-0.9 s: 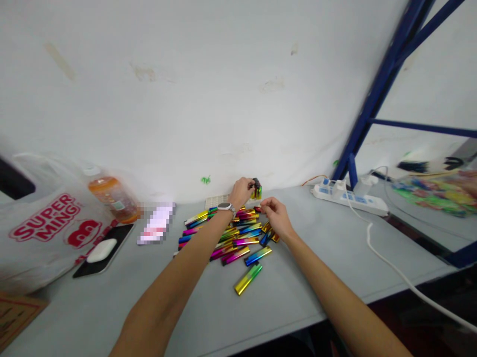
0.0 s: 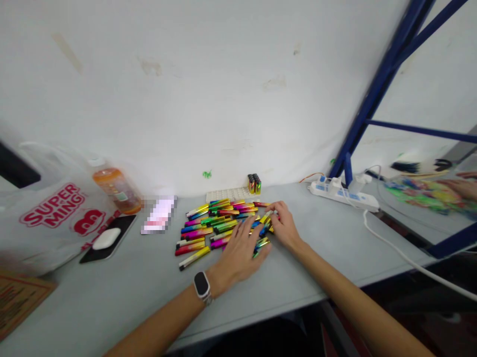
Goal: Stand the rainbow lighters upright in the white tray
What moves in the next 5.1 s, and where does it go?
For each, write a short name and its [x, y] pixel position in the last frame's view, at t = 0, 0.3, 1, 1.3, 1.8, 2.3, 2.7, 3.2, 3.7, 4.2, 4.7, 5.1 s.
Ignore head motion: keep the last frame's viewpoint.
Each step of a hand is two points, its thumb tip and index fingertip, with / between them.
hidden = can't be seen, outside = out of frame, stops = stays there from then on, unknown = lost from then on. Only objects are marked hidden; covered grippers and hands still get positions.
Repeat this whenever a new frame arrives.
left hand: [269, 245]/[267, 225] [267, 240]/[266, 219] [269, 221]/[262, 211] [267, 221]/[261, 213] [254, 204]/[255, 201] [252, 206]/[258, 199] [255, 211]/[261, 204] stops
right hand: [271, 215]/[265, 212] [259, 215]/[253, 212] [266, 202]/[266, 202] [257, 202]/[264, 203] [256, 204]/[258, 200] [256, 192]/[257, 206] [258, 200]/[257, 209] [257, 201]/[256, 210] stops

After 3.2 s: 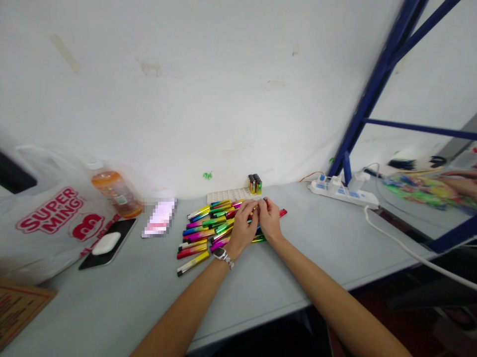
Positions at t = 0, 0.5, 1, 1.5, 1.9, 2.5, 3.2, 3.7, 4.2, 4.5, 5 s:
red and gold lighter: [261, 205] [259, 205] [260, 207] [260, 207] [258, 206] [262, 190] [255, 186] [254, 185] stops
magenta and gold lighter: hidden hidden hidden hidden hidden hidden hidden hidden hidden [245, 208] [257, 201]
left hand: [258, 209]/[264, 205] [258, 210]/[262, 205] [260, 213]/[265, 206] [259, 212]/[264, 206] [259, 211]/[262, 206] [262, 185]/[259, 183] [257, 186]/[255, 184] [255, 188]/[253, 187] [244, 189]/[241, 189] [233, 213]/[235, 216] [246, 206]/[248, 205]
right hand: [260, 200]/[259, 209] [257, 200]/[258, 211] [260, 200]/[260, 212] [261, 202]/[259, 211] [258, 201]/[257, 212] [275, 191]/[265, 192] [276, 191]/[266, 195] [267, 198]/[262, 200] [251, 218]/[245, 215] [244, 218]/[245, 213] [248, 198]/[251, 206]

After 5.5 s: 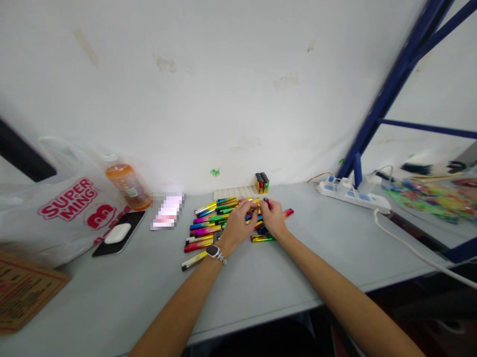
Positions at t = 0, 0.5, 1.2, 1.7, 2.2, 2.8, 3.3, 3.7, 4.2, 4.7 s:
magenta and gold lighter: [265, 203] [264, 203] [263, 202] [261, 203] [257, 201] [254, 178] [255, 181] [253, 180] [255, 180] [251, 181]
left hand: [257, 211]/[262, 209] [256, 212]/[260, 211] [256, 209]/[257, 209] [253, 204]/[255, 201] [260, 201]/[256, 198] [255, 176]/[256, 173] [255, 178]/[257, 176] [254, 178]/[256, 176] [251, 180]/[256, 177] [233, 190]/[243, 184]
right hand: [260, 201]/[261, 211] [258, 200]/[259, 211] [258, 199]/[258, 210] [252, 201]/[253, 210] [251, 209]/[251, 202] [262, 203]/[264, 193] [266, 209]/[262, 200] [265, 209]/[261, 202] [264, 209]/[260, 202] [256, 209]/[250, 205]

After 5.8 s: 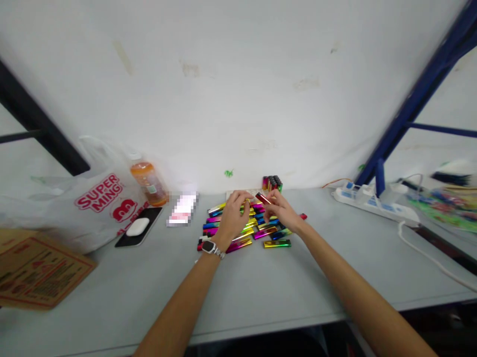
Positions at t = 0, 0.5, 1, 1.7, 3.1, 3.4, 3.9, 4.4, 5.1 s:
red metallic rainbow lighter: [263, 199] [277, 209] [272, 210] [272, 211] [265, 208] [264, 190] [268, 184] stops
left hand: [248, 202]/[254, 199] [264, 211]/[271, 206] [270, 214]/[271, 212] [271, 215]/[271, 213] [267, 206]/[267, 200] [266, 186]/[265, 182] [268, 182]/[270, 179] [263, 184]/[272, 179] [237, 207]/[248, 204]
right hand: [262, 206]/[268, 201] [276, 194]/[276, 215] unknown

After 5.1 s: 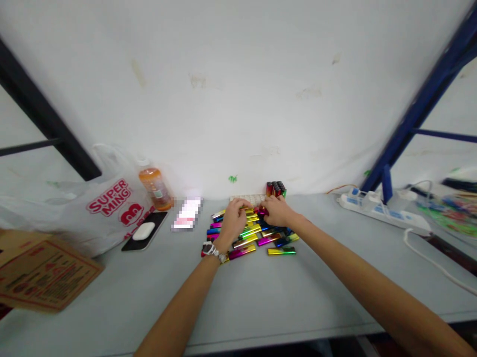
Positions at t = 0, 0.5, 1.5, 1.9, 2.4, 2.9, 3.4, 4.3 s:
pink metallic rainbow lighter: [263, 209] [273, 208] [277, 218] [281, 218] [281, 217] [278, 218] [280, 213] [276, 190]
left hand: [241, 213]/[252, 210] [256, 217]/[265, 216] [262, 225]/[270, 230] [263, 226]/[270, 231] [264, 226]/[271, 232] [263, 223]/[269, 225] [281, 215]/[280, 209] [276, 188]/[277, 186]
right hand: [267, 216]/[262, 211] [271, 211]/[270, 207] [273, 216]/[273, 227] [274, 212]/[277, 227] [276, 214]/[278, 227] [272, 214]/[273, 223] [276, 225]/[281, 213] [282, 215]/[288, 202]

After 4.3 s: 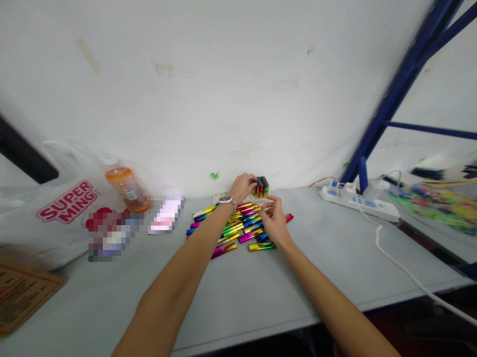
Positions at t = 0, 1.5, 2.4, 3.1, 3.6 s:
magenta metallic rainbow lighter: hidden [252, 207] [247, 197] [249, 214] [245, 216]
left hand: [256, 185]/[258, 182] [240, 221]/[243, 222] [234, 213]/[238, 212] [241, 219]/[244, 219] [239, 219]/[243, 219]
right hand: [261, 212]/[266, 198] [258, 213]/[254, 212] [237, 203]/[241, 205] [242, 210]/[245, 225] [242, 212]/[241, 223]

